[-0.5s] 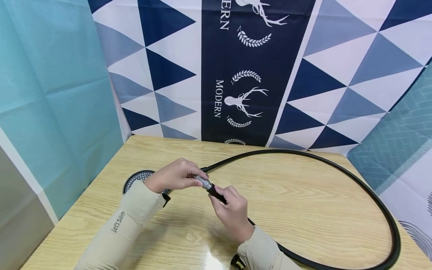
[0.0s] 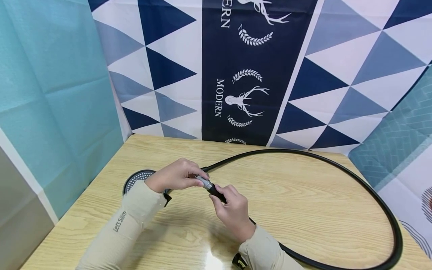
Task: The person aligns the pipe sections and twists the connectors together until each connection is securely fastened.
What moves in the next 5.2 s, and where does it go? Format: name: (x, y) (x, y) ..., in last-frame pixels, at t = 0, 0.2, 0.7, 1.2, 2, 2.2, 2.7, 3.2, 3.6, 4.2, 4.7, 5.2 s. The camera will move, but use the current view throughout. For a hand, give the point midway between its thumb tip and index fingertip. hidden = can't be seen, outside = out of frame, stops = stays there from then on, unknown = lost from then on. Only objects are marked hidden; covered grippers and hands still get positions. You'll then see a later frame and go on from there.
black shower hose: (369, 189) (370, 189) (368, 188) (368, 189) (367, 189) (368, 189) (365, 186) (363, 185) stops

